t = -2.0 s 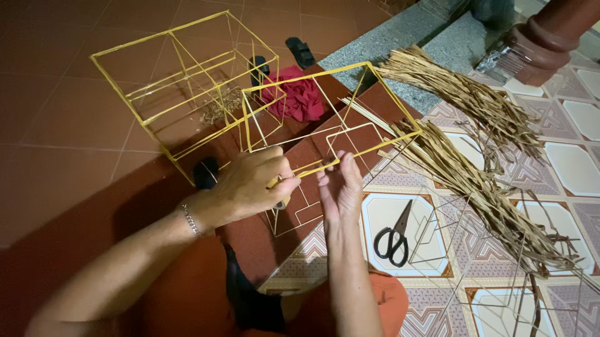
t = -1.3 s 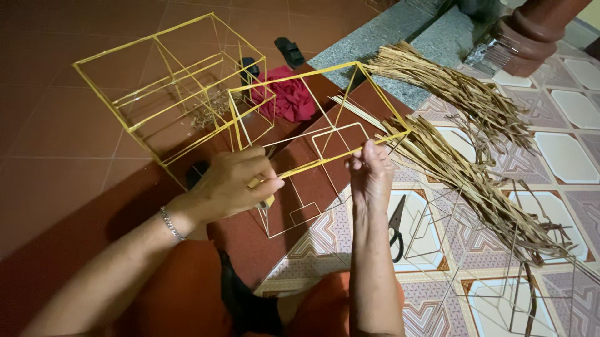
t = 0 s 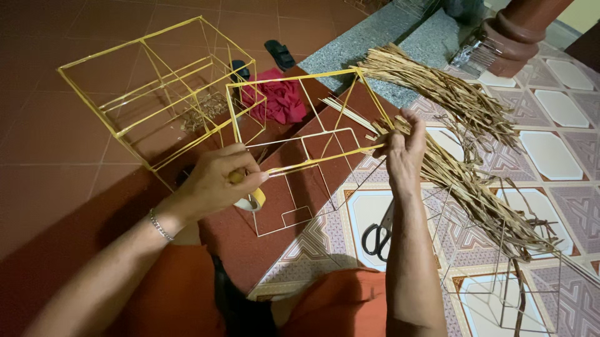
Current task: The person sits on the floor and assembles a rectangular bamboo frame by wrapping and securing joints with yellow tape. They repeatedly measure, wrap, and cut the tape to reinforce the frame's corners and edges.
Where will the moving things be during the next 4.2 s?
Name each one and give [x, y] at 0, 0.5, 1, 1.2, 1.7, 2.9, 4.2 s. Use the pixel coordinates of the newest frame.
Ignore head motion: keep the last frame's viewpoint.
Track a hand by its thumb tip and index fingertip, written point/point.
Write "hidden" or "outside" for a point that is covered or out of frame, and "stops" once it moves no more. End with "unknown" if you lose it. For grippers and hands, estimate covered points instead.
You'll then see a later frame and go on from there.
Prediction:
rectangular bamboo frame, partly taped: [309, 152] [307, 150] [306, 151] [303, 151] [299, 152] [285, 154] [311, 148]
roll of yellow tape: [249, 198] [251, 198] [253, 198] [252, 200] [252, 202] [227, 202] [272, 168]
left hand: [264, 177]/[253, 180] [264, 175]/[250, 179] [266, 174]/[252, 178] [265, 177]/[253, 178] [267, 178]/[256, 179] [230, 197]/[234, 184] [257, 190]/[263, 179]
right hand: [399, 137]/[401, 111] [363, 139]/[362, 144] [359, 138]/[363, 132] [330, 156]/[338, 156] [304, 162]/[308, 159] [264, 177]/[276, 180] [310, 139]/[307, 148]

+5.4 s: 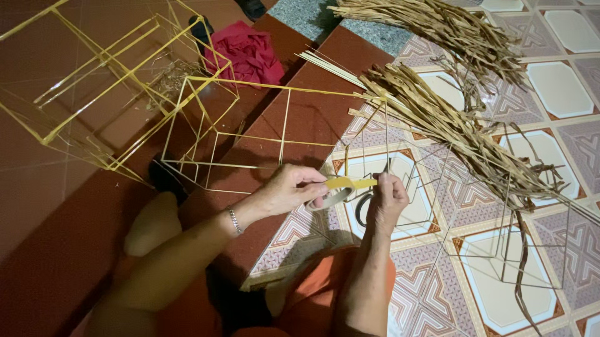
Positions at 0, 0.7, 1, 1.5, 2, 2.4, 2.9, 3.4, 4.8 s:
rectangular bamboo frame, partly taped: [279, 140] [289, 150] [303, 154] [297, 160] [298, 162] [300, 160] [298, 150] [290, 145] [289, 146]
roll of yellow tape: [330, 193] [247, 189] [213, 194] [174, 202] [167, 200] hidden hidden hidden hidden
left hand: [324, 190]/[329, 188] [239, 177]/[233, 189] [201, 180]/[198, 193] [173, 189]/[168, 198] [179, 193]/[150, 197] [179, 190]/[166, 185] [198, 203]/[200, 201] [201, 210]/[204, 210] [203, 209]/[205, 211]
right hand: [386, 176]/[381, 178] [409, 182]/[395, 185] [410, 184]/[398, 195] [419, 185]/[407, 190] [415, 194]/[399, 193] [419, 187]/[407, 193] [423, 168]/[417, 167] [392, 160]/[385, 164] [345, 162]/[349, 151]

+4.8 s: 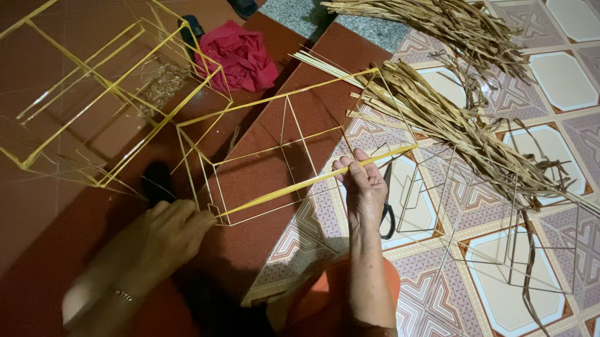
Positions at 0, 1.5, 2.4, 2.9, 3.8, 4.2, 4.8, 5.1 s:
left hand: [205, 221]/[207, 224] [216, 228]/[211, 226] [211, 227]/[202, 231] [221, 225]/[223, 214] [224, 227]/[218, 226] [222, 228]/[216, 229] [224, 229]/[215, 227] [217, 229]/[213, 225]
right hand: [352, 164]/[355, 151] [323, 176]/[319, 181] [287, 189]/[282, 191] [273, 196]/[271, 186] [273, 199]/[275, 184] [297, 189]/[300, 171] [300, 188]/[304, 182] [313, 179]/[307, 179]

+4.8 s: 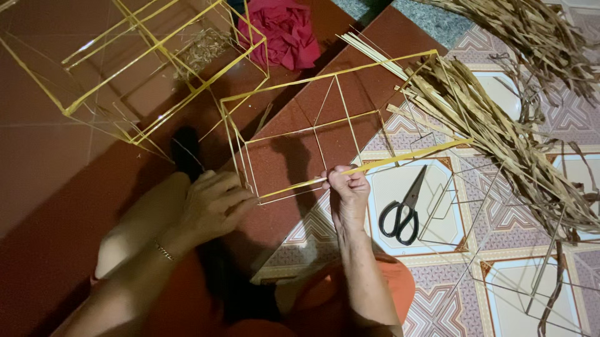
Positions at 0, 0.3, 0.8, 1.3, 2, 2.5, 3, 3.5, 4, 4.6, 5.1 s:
left hand: [256, 201]/[249, 198] [250, 200]/[247, 195] [241, 189]/[236, 185] [241, 189]/[236, 183] [239, 189]/[234, 184] [238, 183]/[234, 181] [233, 186]/[228, 180] [233, 189]/[228, 184] [237, 187]/[233, 183] [244, 187]/[237, 187] [253, 191]/[244, 188]
right hand: [335, 174]/[339, 169] [350, 168]/[344, 167] [359, 167]/[363, 158] [364, 171]/[367, 162] [378, 166]/[374, 161] [400, 166]/[395, 163] [437, 174]/[437, 162] [434, 169]/[429, 167] [416, 168]/[414, 164] [403, 160]/[406, 146] [373, 162]/[379, 149]

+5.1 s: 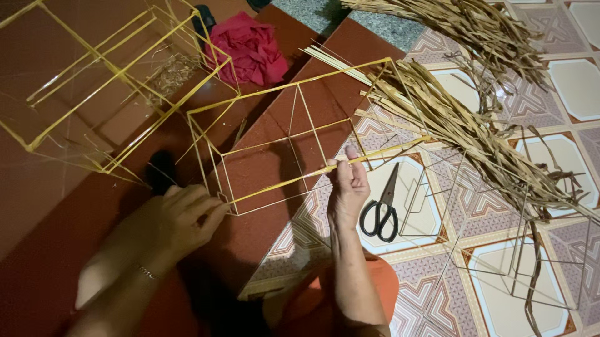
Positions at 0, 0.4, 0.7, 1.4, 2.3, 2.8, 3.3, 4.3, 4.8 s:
rectangular bamboo frame, partly taped: [305, 137] [301, 135] [301, 134] [302, 133] [304, 130] [299, 129] [288, 143] [290, 135] [273, 103]
roll of yellow tape: hidden hidden hidden hidden hidden hidden [231, 222] [242, 213] [243, 136]
left hand: [227, 205]/[219, 204] [238, 212]/[229, 213] [242, 215]/[232, 217] [243, 219]/[236, 217] [254, 217]/[242, 217] [248, 221]/[247, 214] [248, 229]/[243, 190] [245, 196]/[237, 210] [209, 171]/[230, 156]
right hand: [344, 164]/[349, 150] [336, 165]/[352, 149] [332, 168]/[330, 163] [331, 169]/[327, 158] [285, 185]/[280, 173] [301, 180]/[284, 183] [264, 214]/[268, 211] [242, 194]/[249, 190] [322, 73]/[317, 79]

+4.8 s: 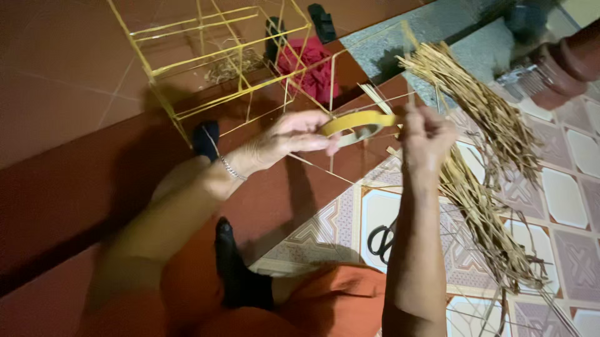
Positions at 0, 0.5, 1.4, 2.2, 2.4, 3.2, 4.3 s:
rectangular bamboo frame, partly taped: [361, 117] [365, 152] [362, 145] [365, 147] [368, 147] [369, 142] [363, 138]
roll of yellow tape: [355, 127] [431, 167] [326, 145] [263, 125] [266, 123] hidden hidden
left hand: [324, 143]/[334, 139] [417, 152]/[428, 155] [335, 124]/[327, 134] [305, 126]/[271, 111] [304, 124]/[274, 110] [330, 152]/[326, 150] [360, 185]/[351, 174]
right hand: [408, 107]/[402, 110] [471, 174]/[456, 174] [451, 182]/[443, 179] [453, 183]/[447, 186] [455, 183]/[447, 184] [474, 148]/[475, 157] [431, 141]/[452, 138]

